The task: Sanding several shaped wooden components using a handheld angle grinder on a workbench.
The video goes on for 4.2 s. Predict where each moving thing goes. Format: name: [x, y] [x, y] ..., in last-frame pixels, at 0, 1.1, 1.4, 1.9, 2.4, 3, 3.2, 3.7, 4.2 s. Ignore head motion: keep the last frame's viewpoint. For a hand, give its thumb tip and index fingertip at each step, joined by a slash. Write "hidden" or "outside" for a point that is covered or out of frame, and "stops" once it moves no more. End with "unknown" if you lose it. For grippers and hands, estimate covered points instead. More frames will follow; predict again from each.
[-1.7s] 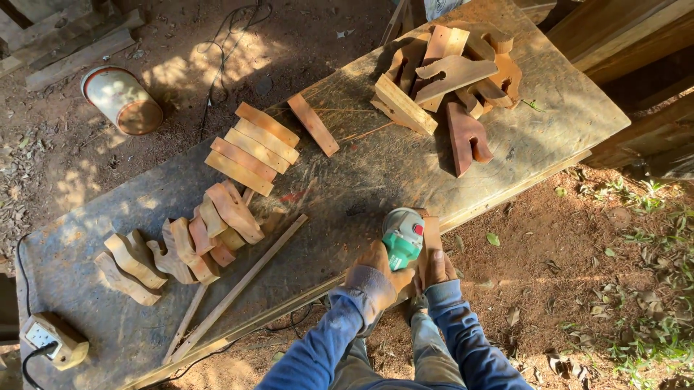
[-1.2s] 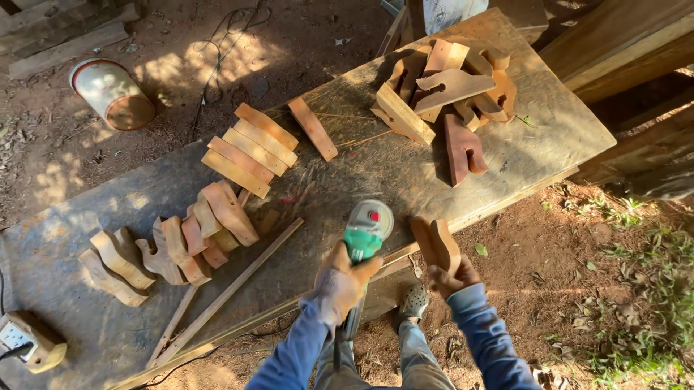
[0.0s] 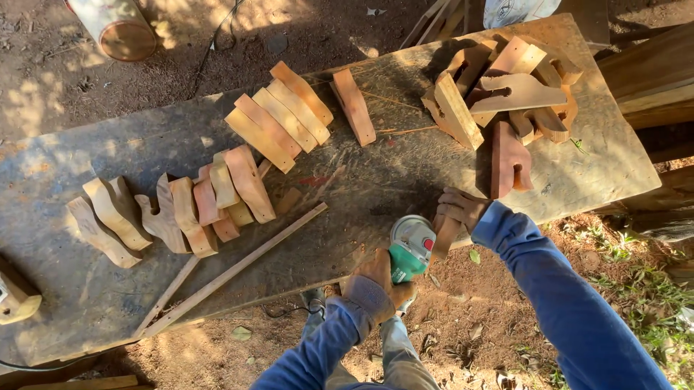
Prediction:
green and silver angle grinder: [409, 251] [385, 257] [416, 259] [424, 258] [426, 259] [432, 264] [429, 257] [431, 259] [436, 274]
reddish-brown notched wooden piece: [447, 233] [454, 246] [461, 265] [459, 266] [457, 266] [453, 269] [451, 268] [455, 271] [453, 274]
left hand: [413, 285]/[393, 267] [394, 292]/[370, 274] [419, 291]/[400, 269] [425, 292]/[404, 270] [429, 293]/[409, 272] [436, 298]/[416, 276] [436, 294]/[419, 276] [437, 295]/[426, 279] [434, 306]/[416, 277]
right hand: [453, 213]/[435, 208] [474, 256]/[473, 237] [465, 278]/[475, 260] [461, 280]/[473, 264] [459, 279]/[472, 262] [458, 281]/[468, 267] [456, 283]/[467, 268] [459, 287]/[471, 271] [461, 288]/[470, 271]

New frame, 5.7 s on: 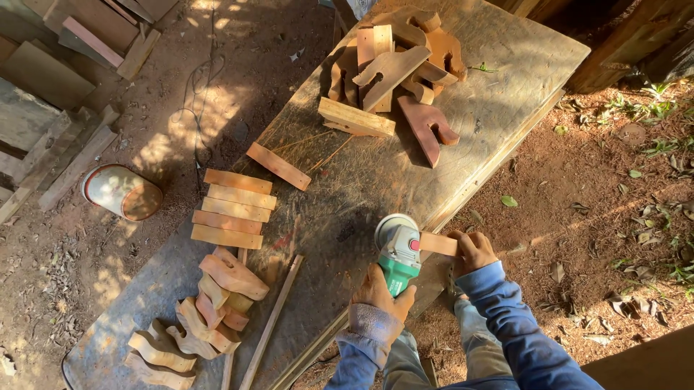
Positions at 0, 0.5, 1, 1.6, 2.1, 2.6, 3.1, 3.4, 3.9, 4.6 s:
green and silver angle grinder: [399, 258] [379, 249] [388, 253] [374, 251] [374, 264] [374, 248] [364, 275] [361, 287] [367, 276] [385, 256]
reddish-brown notched wooden piece: [438, 244] [435, 241] [440, 243] [438, 243] [438, 242] [436, 242] [444, 243] [452, 243] [441, 252] [423, 248]
left hand: [410, 288]/[384, 270] [397, 278]/[375, 270] [405, 282]/[386, 273] [388, 274]/[386, 266] [390, 289]/[381, 278] [391, 276]/[380, 265] [381, 299]/[371, 287] [381, 312]/[371, 299] [387, 303]/[374, 292] [404, 285]/[379, 279]
right hand: [459, 249]/[451, 234] [456, 252]/[451, 234] [456, 253]/[451, 234] [456, 256]/[451, 237] [452, 253]/[452, 236] [450, 257]/[450, 238] [442, 246]/[445, 234] [478, 240]/[454, 250] [455, 253]/[428, 270] [434, 251]/[416, 269]

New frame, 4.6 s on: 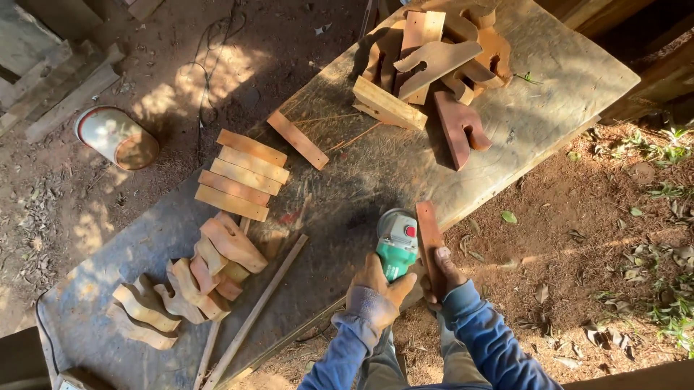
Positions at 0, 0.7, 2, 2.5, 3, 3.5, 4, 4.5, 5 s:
green and silver angle grinder: [396, 246] [388, 229] [360, 247] [368, 255] [378, 252] [380, 254] [378, 250] [367, 278] [390, 261]
reddish-brown notched wooden piece: [430, 245] [434, 242] [453, 234] [412, 209] [406, 211] [406, 210] [406, 209] [437, 222] [464, 242]
left hand: [410, 277]/[385, 267] [408, 256]/[382, 250] [380, 275]/[363, 268] [385, 286]/[361, 274] [390, 281]/[369, 272] [390, 285]/[369, 276] [391, 278]/[367, 270] [382, 308]/[363, 296] [402, 288]/[378, 271]
right hand: [443, 249]/[418, 264] [450, 246]/[421, 262] [488, 239]/[485, 236] [411, 174]/[409, 167] [398, 176]/[398, 174] [398, 175]/[398, 173] [399, 176]/[399, 170] [463, 189]/[461, 187] [494, 245]/[485, 243]

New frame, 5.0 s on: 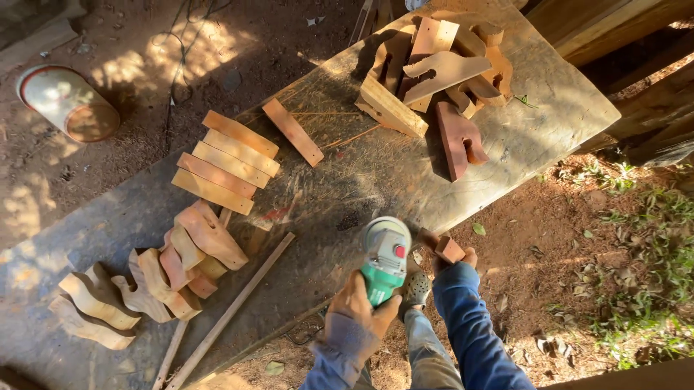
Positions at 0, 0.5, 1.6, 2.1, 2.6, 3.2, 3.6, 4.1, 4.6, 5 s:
green and silver angle grinder: [384, 264] [410, 256] [402, 250] [414, 261] [401, 249] [405, 251] [415, 259] [402, 248] [401, 247] [416, 259]
reddish-brown notched wooden piece: [444, 247] [443, 252] [432, 253] [434, 256] [431, 254] [432, 256] stops
left hand: [395, 294]/[370, 273] [411, 290]/[387, 265] [411, 286]/[390, 267] [415, 293]/[395, 265] [412, 282]/[389, 266] [411, 285]/[388, 258] [419, 292]/[397, 265] [416, 283]/[393, 267] [415, 281]/[397, 266] [424, 295]/[402, 272]
right hand: [473, 252]/[463, 249] [457, 255]/[460, 249] [457, 254]/[448, 254] [452, 256]/[450, 256] [459, 259]/[449, 259] [464, 261]/[451, 261] [459, 259]/[445, 257] [455, 259]/[442, 260] [455, 260]/[447, 258] [457, 260]/[440, 253]

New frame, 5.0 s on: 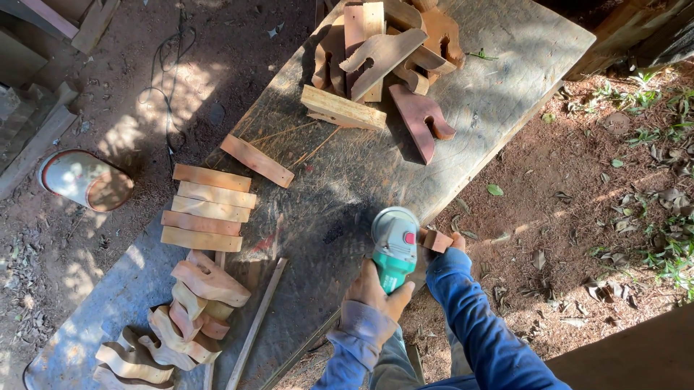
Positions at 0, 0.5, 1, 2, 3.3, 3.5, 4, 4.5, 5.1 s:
green and silver angle grinder: [394, 252] [394, 250] [371, 253] [337, 326] [366, 389] [352, 384] outside outside outside
reddish-brown notched wooden piece: [435, 241] [434, 241] [431, 233] [431, 226] [409, 277] [412, 266] [412, 275] [406, 285] [386, 325]
left hand: [409, 285]/[383, 268] [405, 282]/[378, 261] [388, 284]/[365, 273] [360, 360]/[350, 331] outside outside outside outside outside/[313, 389]
right hand: [459, 234]/[440, 233] [463, 237]/[452, 238] [464, 230]/[449, 234] [424, 253]/[423, 226] [408, 309]/[401, 270] [411, 303]/[405, 256] [421, 306]/[404, 264] [420, 329]/[397, 274] [384, 334]/[385, 315]

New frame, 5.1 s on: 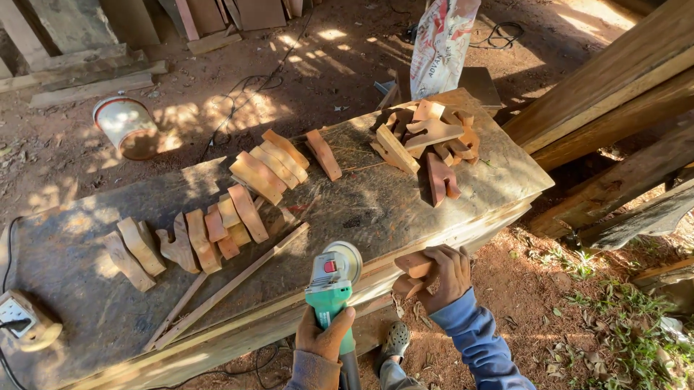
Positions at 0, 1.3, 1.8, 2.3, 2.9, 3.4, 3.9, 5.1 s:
green and silver angle grinder: [331, 286] hidden hidden [277, 250] [360, 219] [370, 222] [389, 235] [369, 212]
reddish-brown notched wooden piece: [415, 271] [346, 152] [332, 164] stops
pale yellow notched wooden piece: [396, 149] [396, 149] [399, 164] [388, 191] [391, 231] [396, 237] [393, 237] [388, 235]
right hand: [408, 282]/[427, 252] [325, 175]/[357, 154] [393, 187]/[420, 172] [393, 211]/[408, 208] [396, 247]/[412, 232] [396, 250]/[411, 235] [395, 253]/[408, 236] [393, 254]/[405, 240]

